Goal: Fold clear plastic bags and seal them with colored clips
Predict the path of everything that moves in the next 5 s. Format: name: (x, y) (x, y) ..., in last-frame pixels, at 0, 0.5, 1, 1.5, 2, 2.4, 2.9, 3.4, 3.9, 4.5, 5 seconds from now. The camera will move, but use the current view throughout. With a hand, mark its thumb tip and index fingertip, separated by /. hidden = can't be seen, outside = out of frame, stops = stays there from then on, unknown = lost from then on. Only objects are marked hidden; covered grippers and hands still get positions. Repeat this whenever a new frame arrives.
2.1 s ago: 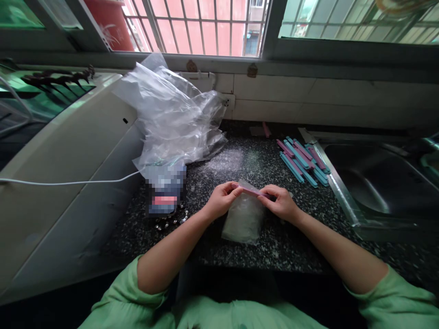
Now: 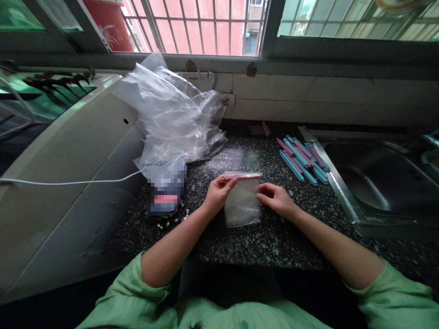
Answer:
clear plastic bag: (242, 200) (240, 203) (248, 181) (252, 152) (254, 134) (251, 124) stops
pink sealing clip: (244, 176) (245, 182) (252, 164) (261, 143) (262, 130) (263, 124) (261, 123) (265, 126) stops
small clear plastic bag: hidden hidden hidden hidden hidden hidden hidden hidden (190, 111) (196, 109) (260, 170)
left hand: (238, 178)/(238, 178) (243, 181)/(239, 182) (245, 174)/(243, 170) (240, 152)/(237, 144) (250, 145)/(246, 133) (252, 140)/(250, 131) (249, 136)/(247, 131) (243, 146)/(244, 145) (178, 101)/(181, 100) (181, 111)/(177, 96) (248, 171)/(247, 176)
right hand: (255, 193)/(256, 193) (258, 186)/(255, 183) (265, 171)/(264, 170) (269, 153)/(270, 153) (266, 139)/(268, 140) (263, 131)/(265, 132) (260, 129)/(265, 128) (253, 141)/(255, 142) (201, 110)/(200, 109) (206, 109)/(206, 111) (272, 174)/(272, 173)

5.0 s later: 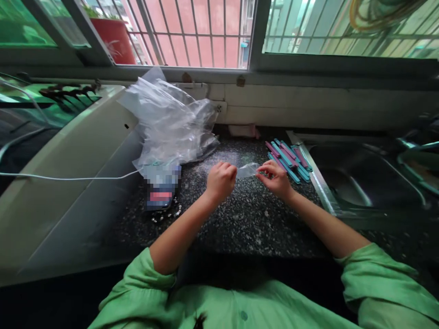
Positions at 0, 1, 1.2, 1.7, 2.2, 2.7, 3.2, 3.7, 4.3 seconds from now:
small clear plastic bag: (246, 170) (248, 178) (248, 178) (244, 181) (248, 174) (245, 171) (244, 182) (244, 183) (247, 187)
left hand: (235, 170)/(235, 175) (235, 181)/(234, 186) (235, 180)/(235, 185) (234, 176)/(234, 181) (240, 181)/(236, 186) (235, 176)/(230, 169) (239, 180)/(239, 183) (249, 192)/(247, 185) (244, 185)/(245, 187)
right hand: (257, 173)/(256, 172) (259, 182)/(258, 184) (259, 182)/(258, 183) (258, 185)/(255, 185) (261, 179)/(261, 182) (262, 179)/(262, 183) (256, 182)/(255, 183) (253, 180)/(253, 181) (253, 190)/(253, 186)

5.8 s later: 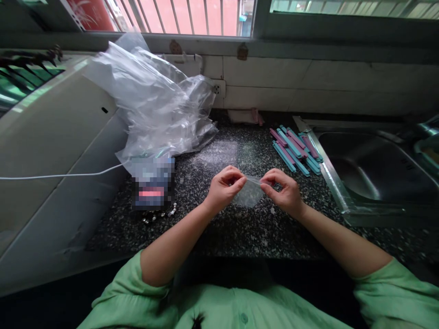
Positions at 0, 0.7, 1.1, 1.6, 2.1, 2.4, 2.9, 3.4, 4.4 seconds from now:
small clear plastic bag: (250, 191) (250, 194) (249, 195) (249, 194) (249, 195) (250, 197) (250, 191) (253, 190) (257, 182)
left hand: (247, 178)/(245, 184) (253, 183)/(251, 187) (250, 181)/(248, 186) (248, 180)/(244, 185) (252, 183)/(249, 187) (255, 185)/(251, 188) (250, 180)/(246, 185) (252, 183)/(249, 187) (248, 186)/(244, 190)
right hand: (260, 184)/(262, 186) (260, 185)/(262, 190) (260, 185)/(261, 190) (262, 184)/(264, 189) (261, 185)/(263, 191) (260, 186)/(261, 191) (263, 183)/(264, 188) (266, 181)/(267, 187) (270, 173)/(271, 178)

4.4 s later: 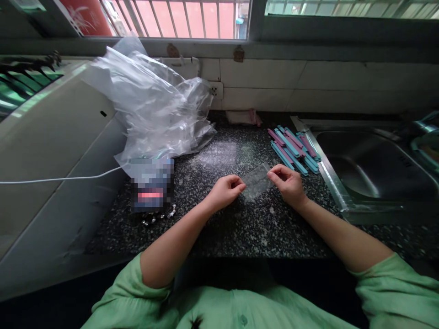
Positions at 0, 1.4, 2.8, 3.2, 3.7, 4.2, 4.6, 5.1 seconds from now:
small clear plastic bag: (256, 182) (257, 177) (254, 199) (247, 185) (247, 192) (247, 192) (242, 190) (242, 191)
right hand: (268, 173)/(270, 178) (273, 168)/(273, 173) (265, 187)/(260, 189) (269, 173)/(262, 178) (262, 180)/(263, 184) (266, 167)/(266, 170) (277, 139)/(280, 141) (276, 140)/(280, 139)

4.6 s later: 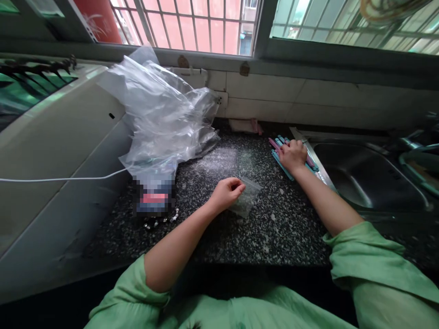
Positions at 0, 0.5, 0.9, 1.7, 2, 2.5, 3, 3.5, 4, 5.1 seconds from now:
pink sealing clip: (276, 146) (276, 146) (274, 144) (257, 155) (256, 174) (251, 183) (246, 179) stops
left hand: (244, 186)/(241, 192) (244, 186)/(240, 193) (244, 186)/(240, 193) (239, 183)/(239, 181) (241, 183)/(244, 182) (246, 188)/(247, 189) (241, 175)/(237, 182) (241, 177)/(239, 184) (233, 168)/(240, 184) (236, 168)/(236, 185)
right hand: (278, 149)/(280, 150) (276, 149)/(279, 148) (274, 145)/(278, 143) (258, 159)/(261, 158) (257, 178)/(259, 177) (253, 187)/(255, 186) (255, 188)/(261, 179) (257, 186)/(259, 184) (259, 185)/(259, 183) (258, 188)/(254, 184)

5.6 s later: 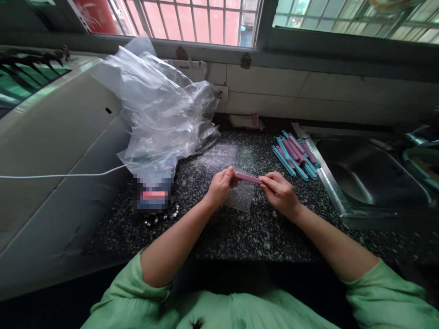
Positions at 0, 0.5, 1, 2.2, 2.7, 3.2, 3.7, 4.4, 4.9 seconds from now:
pink sealing clip: (248, 177) (247, 178) (248, 177) (250, 175) (252, 176) (257, 176) (264, 175) (268, 174) (269, 173)
left hand: (237, 163)/(237, 181) (234, 163)/(237, 181) (235, 164)/(236, 181) (229, 166)/(235, 178) (229, 162)/(234, 177) (227, 162)/(232, 177) (227, 161)/(232, 176) (224, 162)/(230, 175) (225, 160)/(230, 173)
right hand: (262, 184)/(255, 179) (262, 184)/(256, 179) (261, 184)/(256, 179) (265, 179)/(260, 176) (267, 180)/(262, 176) (267, 181)/(266, 176) (269, 179)/(267, 173) stops

